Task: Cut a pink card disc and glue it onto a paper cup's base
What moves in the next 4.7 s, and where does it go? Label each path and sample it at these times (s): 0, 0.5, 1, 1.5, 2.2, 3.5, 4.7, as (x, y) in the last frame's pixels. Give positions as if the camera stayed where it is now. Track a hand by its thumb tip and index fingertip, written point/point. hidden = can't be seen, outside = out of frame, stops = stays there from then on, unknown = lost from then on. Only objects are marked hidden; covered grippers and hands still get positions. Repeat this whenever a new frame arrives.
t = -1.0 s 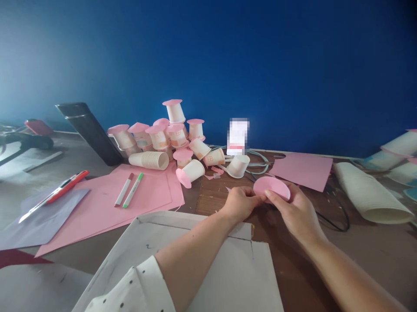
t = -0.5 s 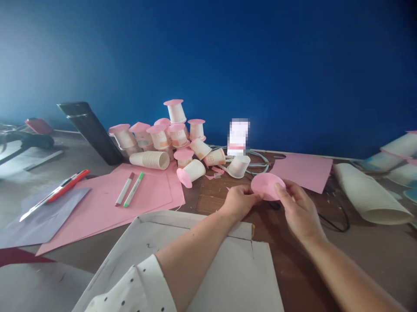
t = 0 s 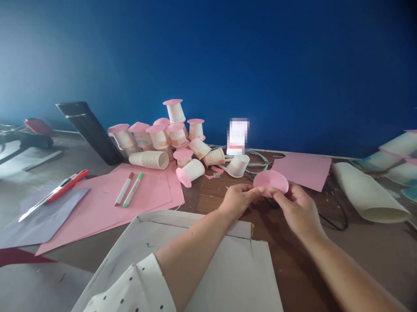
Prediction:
pink card disc: (270, 183) (268, 183) (273, 191) (269, 191) (261, 194) (265, 194) (264, 190)
left hand: (266, 186)/(262, 194) (265, 193)/(259, 196) (256, 187)/(259, 185) (244, 182)/(246, 178) (267, 191)/(264, 193) (271, 201)/(266, 195) (258, 183)/(255, 188)
right hand: (270, 187)/(272, 186) (274, 184)/(274, 183) (278, 182)/(267, 183) (274, 186)/(274, 177) (270, 188)/(266, 181) (273, 186)/(272, 180) (273, 185)/(270, 178)

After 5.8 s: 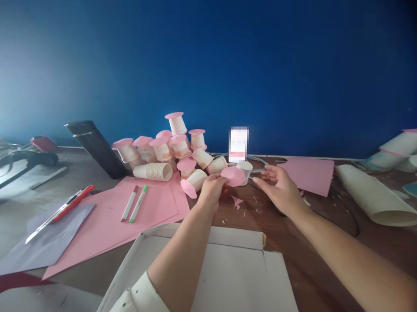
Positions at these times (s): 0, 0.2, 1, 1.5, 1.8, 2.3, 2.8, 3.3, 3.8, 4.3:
pink card disc: (233, 176) (236, 189) (233, 194) stops
white paper cup: (244, 172) (242, 172) (257, 203) (258, 205) (258, 205) (258, 205) (261, 205) stops
white and blue glue tube: hidden (297, 197) (297, 197) (294, 194) (298, 196) (311, 180) (303, 187) (290, 194) (291, 195) (288, 198)
left hand: (230, 180)/(228, 177) (231, 191)/(232, 185) (227, 189)/(226, 182) (231, 184)/(235, 180) (243, 179)/(241, 180) (262, 190)/(251, 179) (276, 219)/(262, 194) (276, 218)/(260, 197) stops
right hand: (253, 177)/(264, 166) (240, 170)/(254, 160) (252, 203)/(259, 187) (293, 193)/(300, 193) (295, 197)/(298, 196) (307, 182)/(310, 176) (303, 186)/(295, 183) (288, 192)/(284, 191) (287, 192)/(283, 190) (285, 195)/(281, 188)

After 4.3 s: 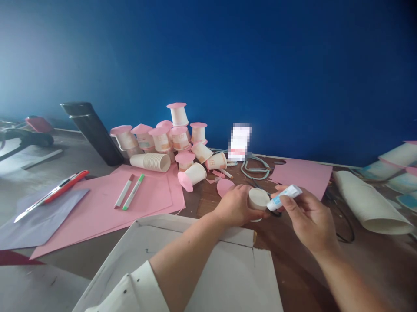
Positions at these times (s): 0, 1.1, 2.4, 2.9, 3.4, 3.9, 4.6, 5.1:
white and blue glue tube: (284, 198) (274, 190) (281, 185) (274, 187) (263, 186) (271, 186) (270, 190) (266, 190)
left hand: (269, 216)/(257, 195) (275, 222)/(260, 197) (275, 223)/(259, 198) (275, 223)/(259, 198) (273, 219)/(259, 199) (274, 221)/(258, 198) (273, 219)/(257, 198) (271, 219)/(257, 198)
right hand: (282, 194)/(278, 188) (272, 195)/(271, 188) (284, 185)/(278, 185) (271, 190)/(272, 187) (261, 194)/(263, 188) (268, 195)/(270, 191) (268, 198)/(268, 191) (265, 197)/(265, 192)

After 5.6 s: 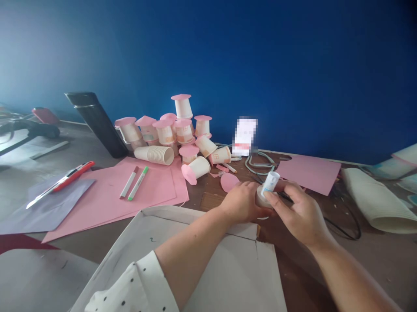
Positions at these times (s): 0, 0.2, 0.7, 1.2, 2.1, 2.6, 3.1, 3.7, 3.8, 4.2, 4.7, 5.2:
white and blue glue tube: (270, 184) (286, 178) (288, 181) (277, 187) (282, 183) (282, 186) (282, 186) (282, 187) (282, 184) (282, 186) stops
right hand: (267, 192)/(267, 186) (281, 184)/(277, 182) (283, 187)/(281, 186) (273, 195)/(274, 189) (277, 187)/(276, 187) (276, 192)/(277, 188) (275, 193)/(274, 185) (276, 194)/(274, 183) (276, 193)/(275, 182) (276, 194)/(274, 182) (275, 194)/(272, 184) (275, 197)/(270, 186)

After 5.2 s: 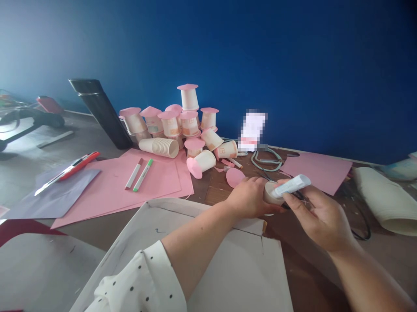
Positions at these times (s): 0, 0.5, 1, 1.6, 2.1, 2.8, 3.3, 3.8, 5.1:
white and blue glue tube: (292, 185) (291, 182) (291, 183) (286, 184) (291, 180) (283, 183) (297, 177) (310, 176) (304, 176)
right hand: (285, 194)/(280, 182) (284, 190)/(282, 180) (282, 191)/(281, 182) (278, 194)/(279, 186) (280, 191)/(282, 187) (277, 195)/(281, 188) (284, 186)/(286, 186) (310, 174)/(300, 181) (291, 179)/(288, 184)

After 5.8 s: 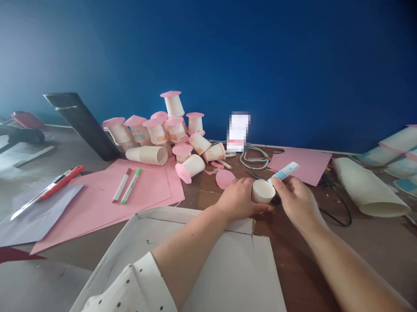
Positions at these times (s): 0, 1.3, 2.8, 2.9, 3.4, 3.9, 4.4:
left hand: (276, 209)/(257, 188) (273, 209)/(258, 183) (270, 208)/(261, 185) (271, 208)/(261, 185) (270, 207)/(260, 185) stops

